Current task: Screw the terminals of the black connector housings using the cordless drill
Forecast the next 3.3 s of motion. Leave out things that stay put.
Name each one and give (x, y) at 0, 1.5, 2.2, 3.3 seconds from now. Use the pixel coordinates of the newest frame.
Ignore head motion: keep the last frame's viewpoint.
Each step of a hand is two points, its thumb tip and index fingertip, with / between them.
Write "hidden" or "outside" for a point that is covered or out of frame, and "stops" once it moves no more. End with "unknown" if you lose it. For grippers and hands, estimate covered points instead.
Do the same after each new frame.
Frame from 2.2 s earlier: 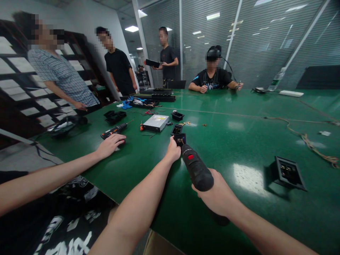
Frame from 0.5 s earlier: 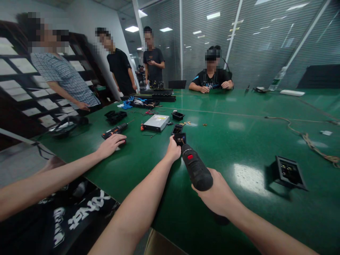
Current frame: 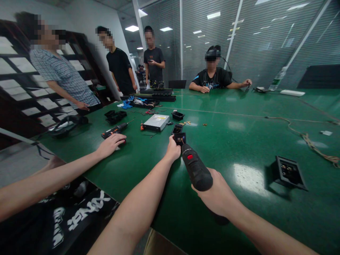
right hand: (197, 182)/(198, 185) (196, 183)/(196, 184) (195, 182)/(192, 182) (196, 182)/(196, 184)

